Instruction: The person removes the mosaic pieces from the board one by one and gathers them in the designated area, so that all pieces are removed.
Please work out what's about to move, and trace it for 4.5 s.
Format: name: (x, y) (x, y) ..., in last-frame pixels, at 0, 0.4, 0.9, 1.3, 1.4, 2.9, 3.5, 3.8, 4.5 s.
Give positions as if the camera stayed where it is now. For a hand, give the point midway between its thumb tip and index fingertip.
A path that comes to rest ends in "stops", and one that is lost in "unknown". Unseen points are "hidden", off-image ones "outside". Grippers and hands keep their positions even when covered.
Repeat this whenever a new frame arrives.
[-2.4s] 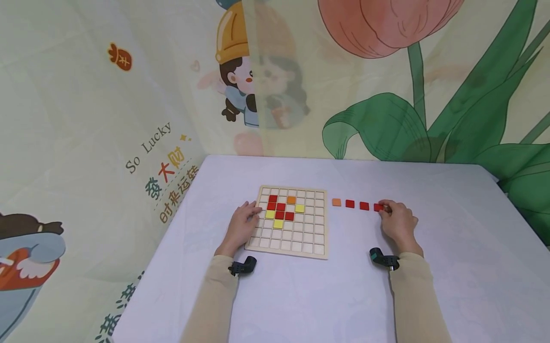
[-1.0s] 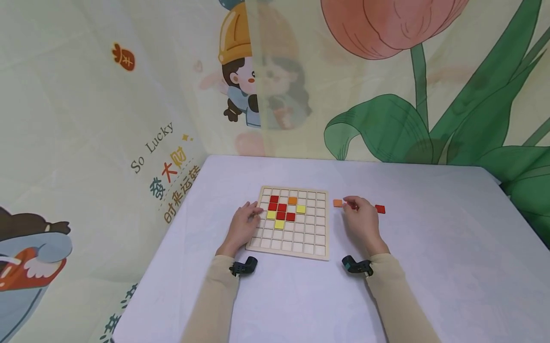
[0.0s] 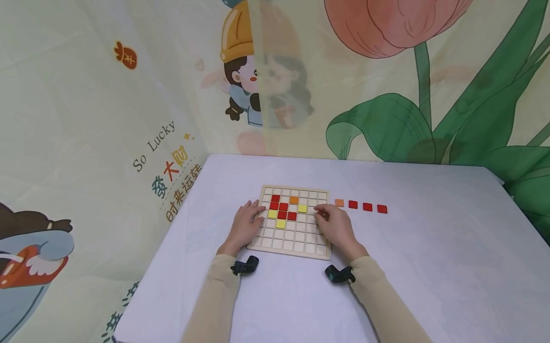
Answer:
yellow square mosaic tile: (302, 208) (302, 208) (302, 209) (301, 209) (302, 209) (302, 209) (316, 205) (331, 200) (343, 211)
right hand: (314, 213) (307, 212) (304, 209) (302, 209) (303, 209) (301, 208) (316, 204) (333, 202) (344, 211)

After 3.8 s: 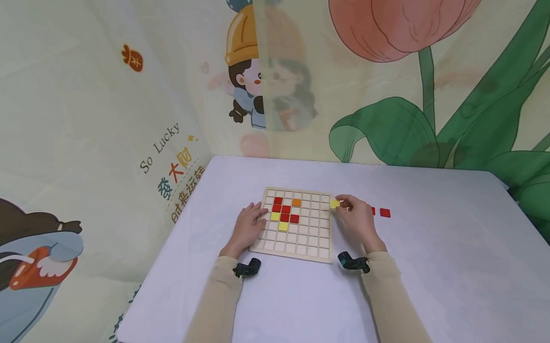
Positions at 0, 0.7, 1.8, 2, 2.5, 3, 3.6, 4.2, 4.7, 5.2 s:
yellow square mosaic tile: (334, 203) (346, 213) (343, 217) stops
right hand: (336, 204) (347, 213) (343, 219) (343, 220) (343, 220) (343, 216) (314, 216) (295, 221) stops

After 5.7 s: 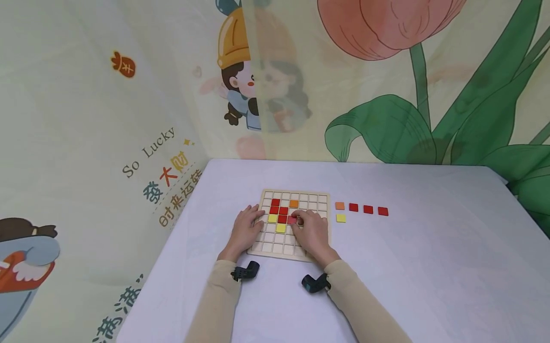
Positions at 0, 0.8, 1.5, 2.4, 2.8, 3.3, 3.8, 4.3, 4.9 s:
red square mosaic tile: (292, 220) (291, 219) (300, 215) (337, 206) (353, 207) (355, 213) (355, 217) stops
right hand: (290, 220) (289, 220) (297, 217) (338, 207) (353, 209) (356, 214) (355, 218) stops

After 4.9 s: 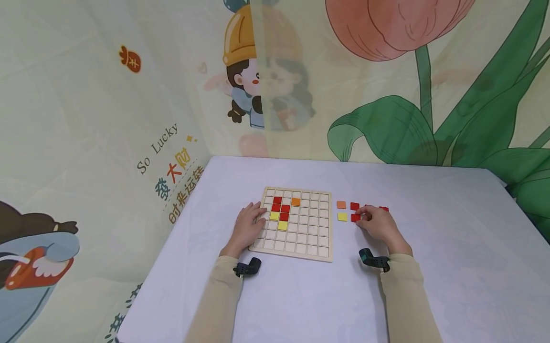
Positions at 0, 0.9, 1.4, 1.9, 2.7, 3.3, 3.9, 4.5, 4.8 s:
right hand: (356, 219) (357, 214) (337, 210) (304, 219) (283, 227) stops

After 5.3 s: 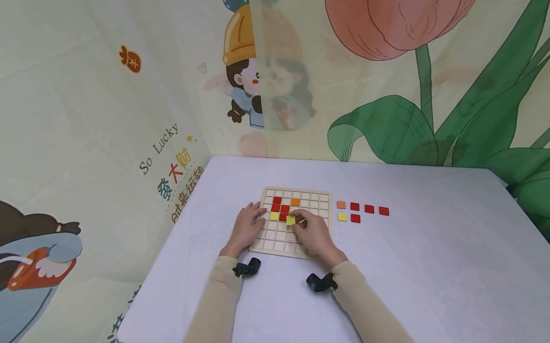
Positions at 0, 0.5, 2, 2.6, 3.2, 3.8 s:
yellow square mosaic tile: (290, 220) (314, 212) (361, 212) (369, 215) (374, 217) (371, 220)
right hand: (291, 221) (314, 212) (361, 212) (370, 215) (375, 219) (373, 222)

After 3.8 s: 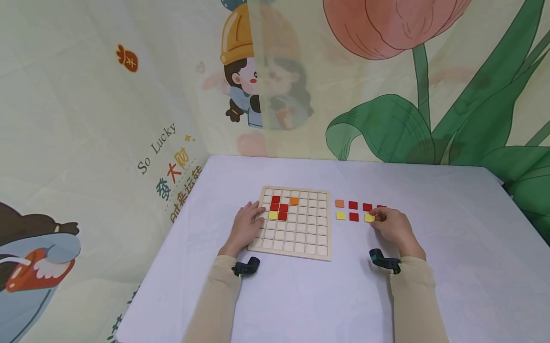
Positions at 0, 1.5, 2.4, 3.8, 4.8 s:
right hand: (371, 221) (372, 217) (325, 214) (291, 223) (281, 216)

